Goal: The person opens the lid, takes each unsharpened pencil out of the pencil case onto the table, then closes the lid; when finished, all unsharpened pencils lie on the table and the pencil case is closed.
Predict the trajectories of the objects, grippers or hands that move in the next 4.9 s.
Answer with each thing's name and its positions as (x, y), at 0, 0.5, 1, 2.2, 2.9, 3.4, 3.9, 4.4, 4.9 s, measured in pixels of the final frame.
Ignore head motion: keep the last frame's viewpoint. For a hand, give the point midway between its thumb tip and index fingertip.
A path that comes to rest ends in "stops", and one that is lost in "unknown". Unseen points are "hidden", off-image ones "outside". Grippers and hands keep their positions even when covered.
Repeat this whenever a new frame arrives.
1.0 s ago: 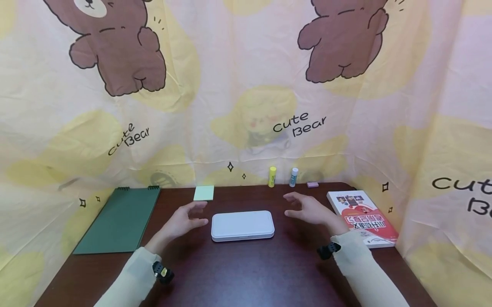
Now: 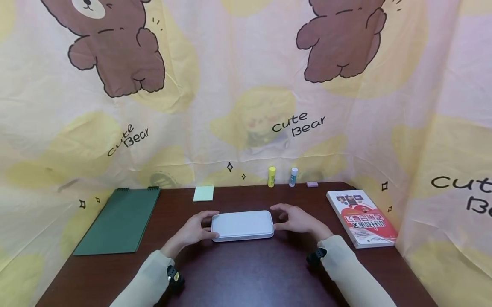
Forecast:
white pencil case: (242, 225) (242, 225) (244, 224) (245, 223) (244, 223) (245, 222) (244, 220) (244, 218) (244, 215)
right hand: (276, 218) (272, 221) (271, 222) (271, 220) (272, 212) (272, 209) (273, 205) (279, 204) (276, 210)

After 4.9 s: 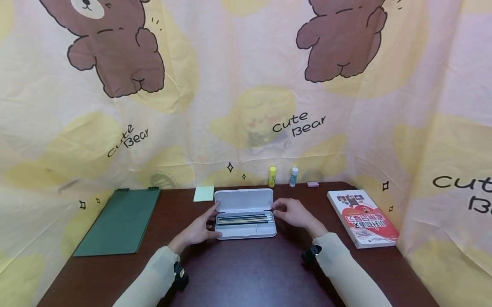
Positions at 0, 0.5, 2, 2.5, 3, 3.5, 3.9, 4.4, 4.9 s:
pale yellow pencil: hidden hidden (247, 219) (262, 214) (279, 208) (292, 207) (295, 211) stops
right hand: (277, 211) (271, 218) (274, 220) (288, 214) (306, 209) (318, 208) (322, 211) (321, 212) (318, 210)

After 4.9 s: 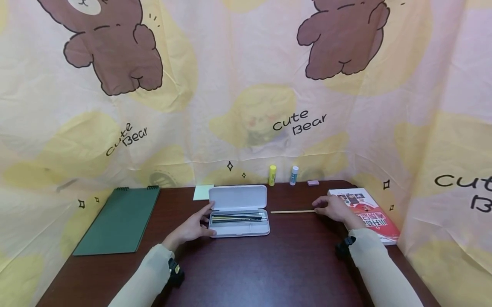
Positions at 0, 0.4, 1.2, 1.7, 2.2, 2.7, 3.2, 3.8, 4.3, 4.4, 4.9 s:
dark blue pencil: hidden hidden hidden hidden hidden hidden (238, 216) (249, 213) (268, 209) (273, 209) (288, 208)
right hand: (318, 209) (306, 208) (272, 215) (265, 217) (263, 220) (263, 222) (264, 221) (274, 214) (293, 210) (297, 209) (313, 209)

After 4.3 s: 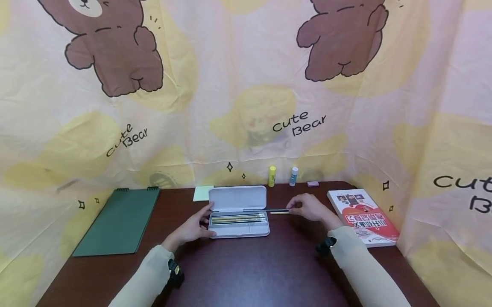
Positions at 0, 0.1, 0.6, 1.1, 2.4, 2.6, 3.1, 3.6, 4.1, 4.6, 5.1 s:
dark blue pencil: (268, 210) (273, 210) (288, 209) (296, 216) stops
right hand: (293, 210) (297, 210) (313, 209) (319, 214) (310, 209) (303, 209) (286, 211) (272, 216) (264, 220) stops

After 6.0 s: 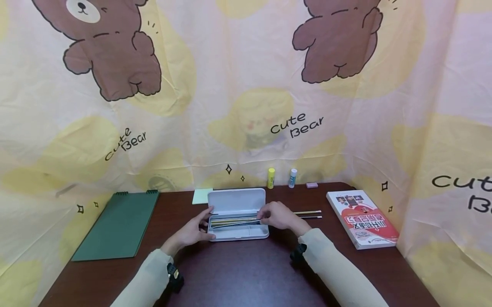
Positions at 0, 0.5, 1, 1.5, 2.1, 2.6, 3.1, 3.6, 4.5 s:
dark blue pencil: (238, 223) (249, 218) (267, 213) (284, 211) (293, 217) (297, 220) stops
right hand: (263, 222) (276, 217) (292, 211) (310, 211) (317, 218) (318, 220) (315, 217) (300, 214) (269, 217)

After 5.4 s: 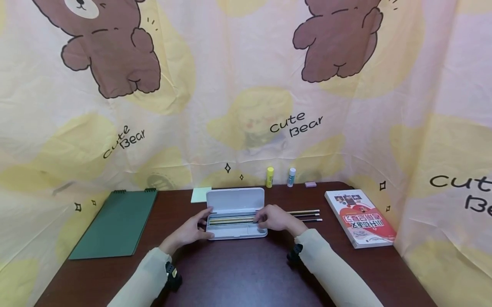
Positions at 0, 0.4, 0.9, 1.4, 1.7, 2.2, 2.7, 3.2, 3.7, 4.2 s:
dark blue pencil: hidden hidden hidden hidden hidden (235, 223) (236, 222) (247, 220) (267, 214) (285, 216)
right hand: (260, 225) (260, 224) (260, 224) (260, 225) (261, 225) (261, 224) (262, 222) (273, 218) (294, 213) (312, 216)

